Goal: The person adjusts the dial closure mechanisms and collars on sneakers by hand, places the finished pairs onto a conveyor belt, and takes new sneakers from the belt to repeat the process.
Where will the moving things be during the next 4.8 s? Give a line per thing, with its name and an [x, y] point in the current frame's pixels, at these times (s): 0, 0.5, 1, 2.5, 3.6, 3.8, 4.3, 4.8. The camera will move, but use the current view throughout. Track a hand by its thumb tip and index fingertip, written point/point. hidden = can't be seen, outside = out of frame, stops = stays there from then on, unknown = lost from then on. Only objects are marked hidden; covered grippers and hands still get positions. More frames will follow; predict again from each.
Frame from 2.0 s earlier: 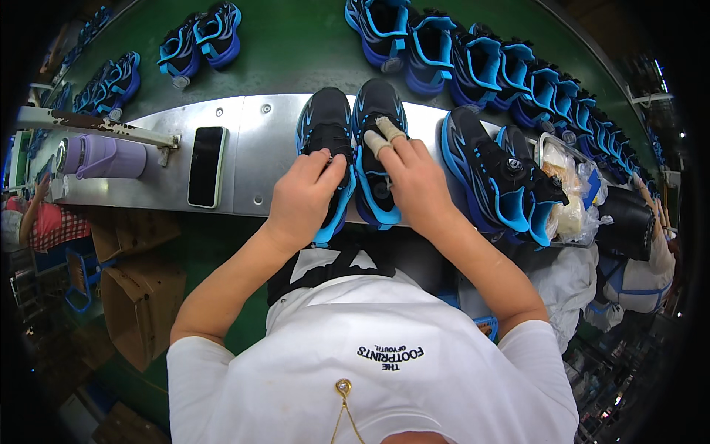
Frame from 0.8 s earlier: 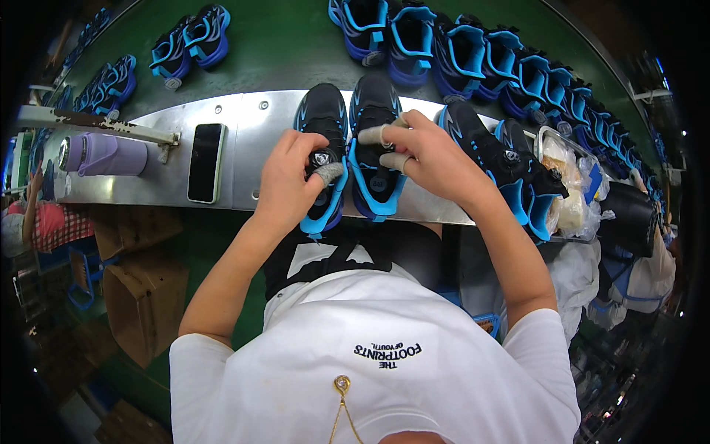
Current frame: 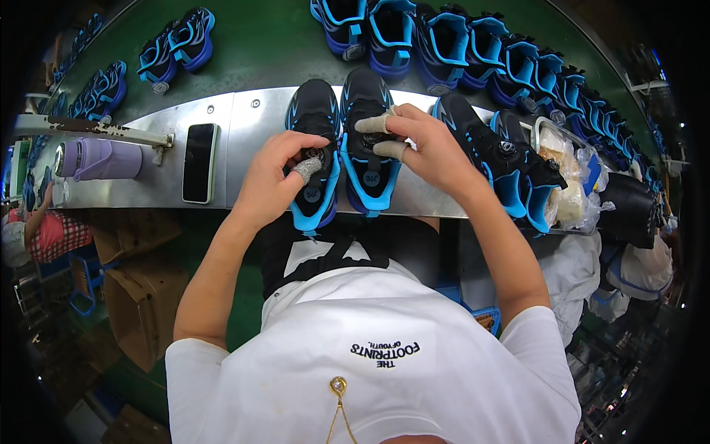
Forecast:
left hand: [311, 171]/[319, 152] [362, 172]/[376, 169] [374, 165]/[384, 161] [373, 173]/[383, 164] [371, 172]/[381, 164] [373, 171]/[385, 163] [311, 172]/[325, 143] [306, 167]/[310, 138]
right hand: [379, 158]/[361, 129] [372, 153]/[351, 120] [370, 156]/[352, 125] [370, 157]/[354, 126] [378, 156]/[352, 125] [368, 157]/[354, 133] [336, 100]/[329, 83] [298, 112]/[294, 93]

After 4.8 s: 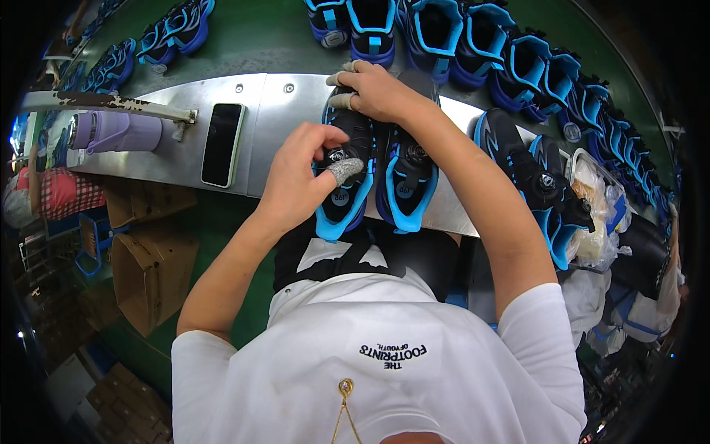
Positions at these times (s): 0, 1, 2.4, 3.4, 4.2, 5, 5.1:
black and blue sneaker: [347, 158] [347, 161] [304, 108] [190, 41] stops
black and blue sneaker: [409, 155] [409, 155] [336, 147] [227, 15] stops
black and blue sneaker: [327, 19] [327, 19] [327, 19] [328, 110] [338, 158] stops
black and blue sneaker: [372, 29] [372, 29] [372, 29] [395, 132] [399, 160] stops
black and blue sneaker: [430, 38] [430, 38] [462, 22] [427, 18] stops
black and blue sneaker: [480, 44] [480, 44] [517, 33] [476, 27] stops
left hand: [337, 167]/[345, 136] [338, 172]/[344, 129] [272, 153]/[271, 142] [327, 199]/[331, 181] [332, 184]/[364, 158] [345, 179]/[349, 144] [339, 179]/[343, 143]
right hand: [334, 101]/[331, 80] [329, 99]/[327, 84] [470, 47]/[493, 53] [417, 215]/[410, 193] [423, 166]/[397, 130] [397, 198]/[388, 156] [398, 193]/[391, 150]

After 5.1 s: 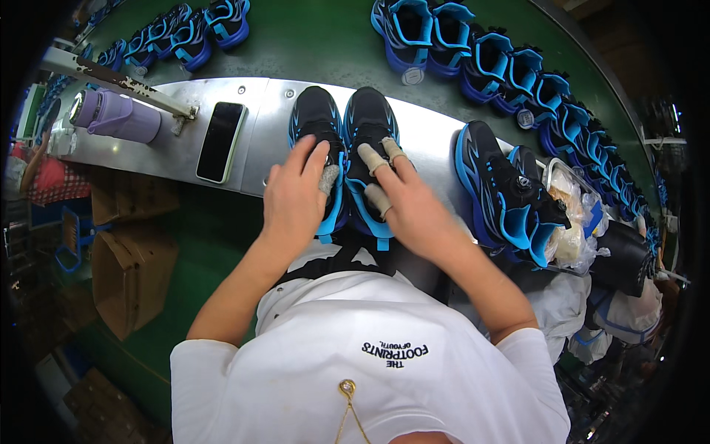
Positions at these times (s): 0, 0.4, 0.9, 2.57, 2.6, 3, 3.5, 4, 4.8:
black and blue sneaker: [372, 163] [378, 169] [376, 167] [386, 163] [386, 162] [392, 160] [393, 162] [404, 162] [389, 160]
left hand: [318, 180]/[322, 145] [314, 177]/[322, 154] [320, 175]/[333, 149] [320, 176]/[325, 143] [320, 176]/[326, 144] [320, 177]/[328, 145] [323, 175]/[322, 146] [321, 174]/[325, 146] [317, 181]/[333, 155]
right hand: [373, 192]/[367, 150] [376, 184]/[367, 158] [386, 180]/[374, 156] [380, 191]/[366, 155] [378, 193]/[364, 157] [382, 183]/[372, 140] [383, 191]/[370, 151] [393, 179]/[392, 133] [399, 177]/[382, 136]

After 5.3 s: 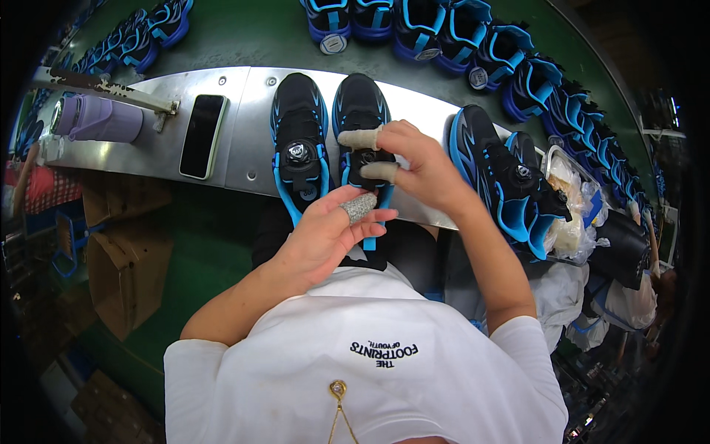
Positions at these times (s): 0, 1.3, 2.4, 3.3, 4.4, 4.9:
left hand: [363, 201]/[377, 190] [358, 177]/[362, 150] [365, 197]/[381, 186] [364, 195]/[379, 188] [307, 175]/[315, 146] [300, 200]/[302, 193]
right hand: [371, 176]/[350, 141] [358, 188]/[361, 128] [372, 173]/[349, 137] [387, 167]/[366, 127] [364, 126]/[349, 111] [303, 177]/[282, 157]

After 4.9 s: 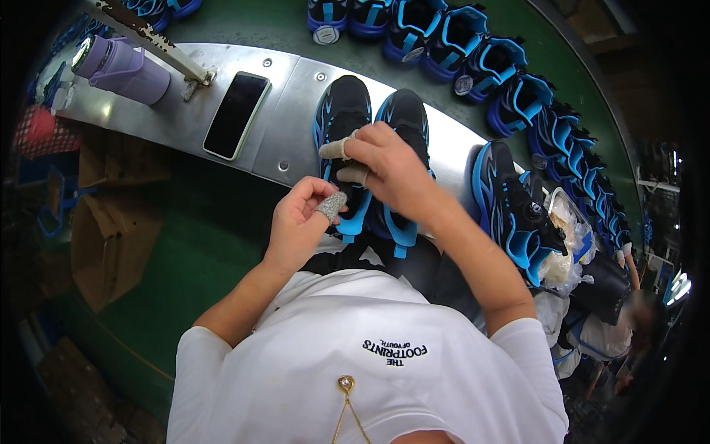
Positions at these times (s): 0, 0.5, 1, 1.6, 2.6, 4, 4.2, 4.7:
black and blue sneaker: [344, 153] [345, 147] [356, 140] [457, 35] [469, 71] stops
black and blue sneaker: [402, 166] [402, 166] [400, 170] [458, 94] [444, 48] stops
black and blue sneaker: [327, 16] [327, 16] [327, 16] [327, 16] [327, 16] [347, 163] [357, 170] [358, 167]
black and blue sneaker: [368, 17] [368, 17] [368, 17] [368, 17] [368, 17] [409, 174] [414, 173] [417, 173]
black and blue sneaker: [412, 29] [412, 29] [412, 29] [479, 62] [508, 78] stops
left hand: [335, 202]/[337, 195] [341, 228]/[364, 203] [381, 245]/[390, 217] [429, 141]/[425, 107] [408, 42]/[407, 37] [367, 183]/[390, 160] [361, 194]/[393, 185] [377, 201]/[398, 184]
right hand: [344, 181]/[330, 158] [364, 179]/[337, 157] [395, 43]/[422, 27] [484, 92]/[502, 86] [385, 23]/outside [437, 175]/[433, 145] [440, 199]/[432, 161] [439, 210]/[434, 177]

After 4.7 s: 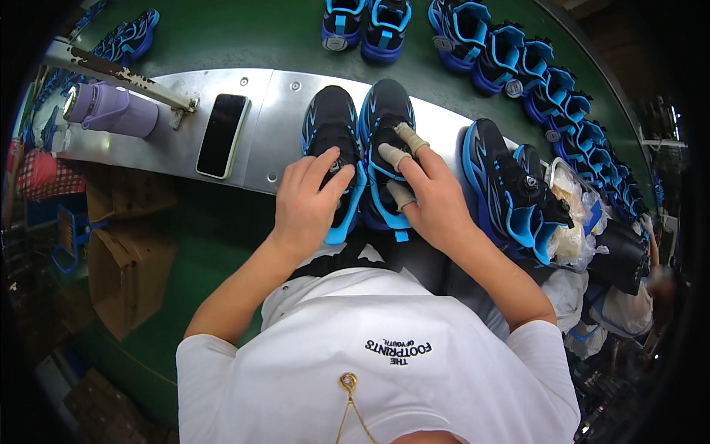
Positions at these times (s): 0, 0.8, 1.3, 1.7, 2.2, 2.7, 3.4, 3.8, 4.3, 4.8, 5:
left hand: [333, 190]/[350, 168] [342, 179]/[350, 162] [336, 178]/[352, 158] [334, 183]/[350, 151] [320, 195]/[345, 163] [340, 179]/[352, 160] [342, 189]/[356, 160] [326, 176]/[343, 154] [394, 189]/[403, 183] stops
right hand: [405, 189]/[388, 152] [403, 171]/[388, 150] [403, 161]/[394, 132] [407, 166]/[401, 144] [402, 182]/[381, 149] [407, 166]/[393, 143] [403, 170]/[391, 130] [400, 169]/[387, 128] [403, 173]/[389, 136] [406, 176]/[392, 139] [406, 170]/[393, 129]

